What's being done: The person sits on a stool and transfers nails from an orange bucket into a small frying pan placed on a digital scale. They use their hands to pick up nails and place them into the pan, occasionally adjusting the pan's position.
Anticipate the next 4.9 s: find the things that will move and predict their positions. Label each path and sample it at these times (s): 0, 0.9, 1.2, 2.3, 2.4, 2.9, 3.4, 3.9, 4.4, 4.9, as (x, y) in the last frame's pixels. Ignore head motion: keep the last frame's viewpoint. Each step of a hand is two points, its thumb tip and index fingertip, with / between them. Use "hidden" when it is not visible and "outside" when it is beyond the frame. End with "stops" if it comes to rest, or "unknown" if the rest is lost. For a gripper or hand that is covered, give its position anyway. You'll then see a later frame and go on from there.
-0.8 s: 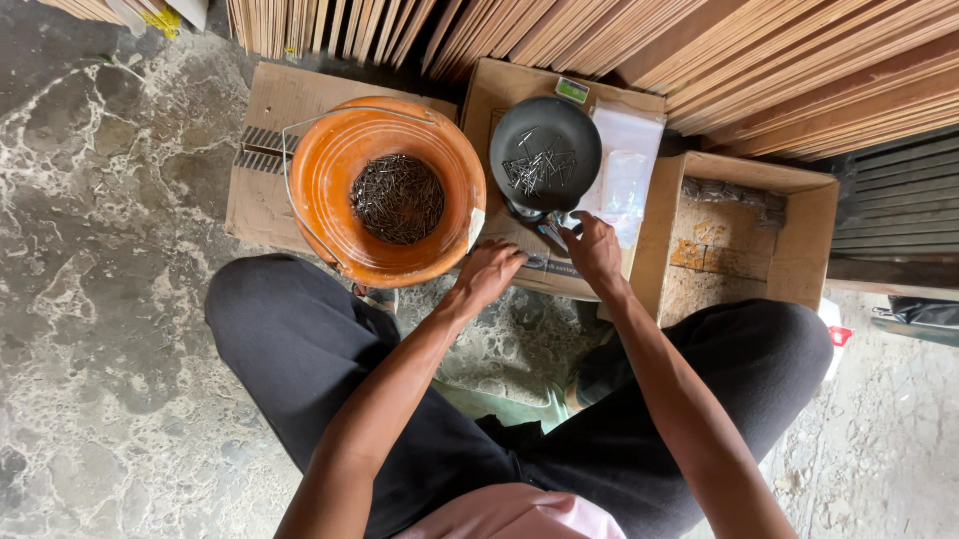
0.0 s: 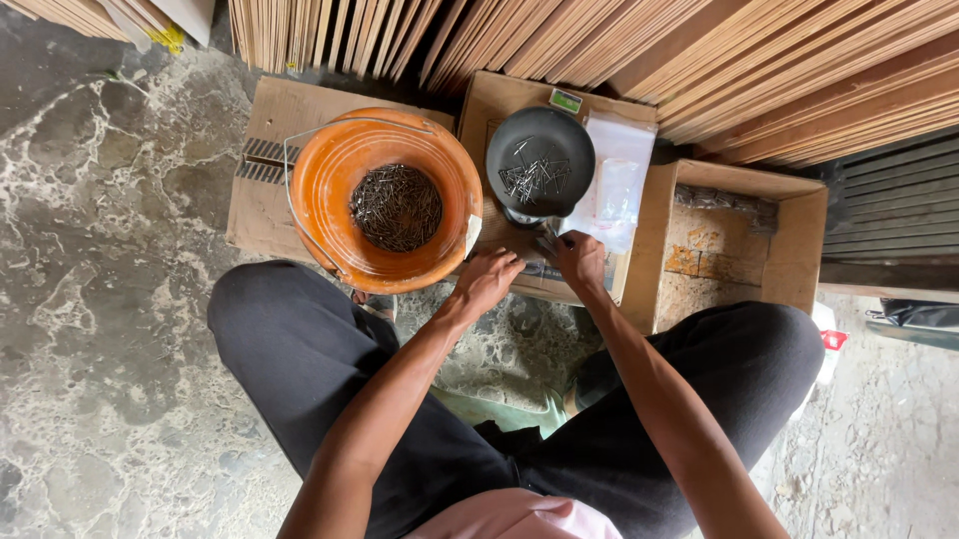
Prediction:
small bunch of nails: hidden hidden hidden hidden hidden hidden (538, 178) (551, 211) (530, 267) (527, 264)
right hand: (555, 240)/(556, 241) (539, 270)/(539, 273) (531, 275)/(529, 270) (539, 274)/(535, 279) (542, 276)/(541, 280) (545, 210)/(549, 213) (519, 198)/(539, 192) (540, 225)/(542, 216) (538, 273)/(533, 265) (534, 266)/(528, 260)

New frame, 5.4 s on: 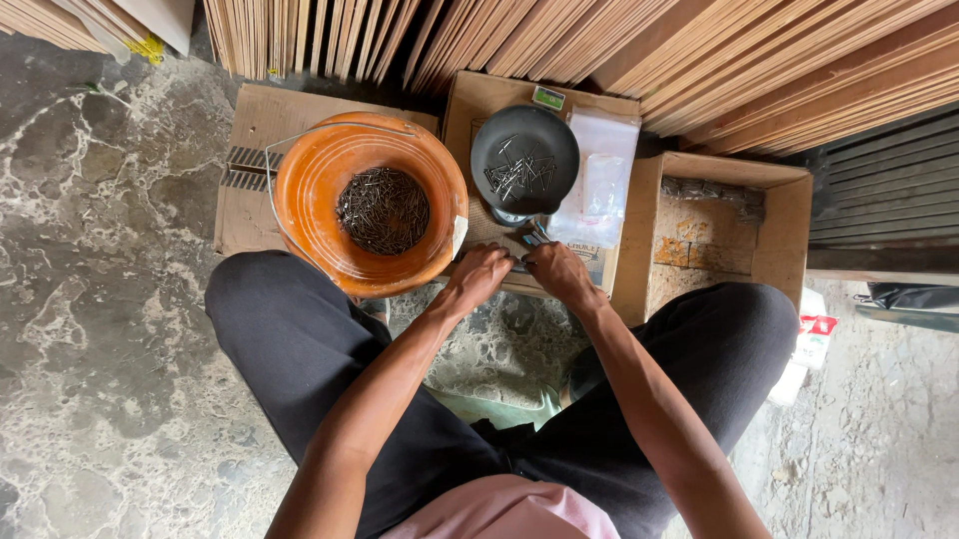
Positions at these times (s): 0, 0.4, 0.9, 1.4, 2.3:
left hand: (500, 277)/(501, 283) (498, 278)/(500, 280) (502, 270)/(509, 269) (500, 267)/(512, 266) (498, 288)/(500, 288)
right hand: (531, 267)/(524, 266) (529, 265)/(517, 260) (535, 237)/(531, 236) (516, 185)/(529, 186) (525, 269)/(526, 264)

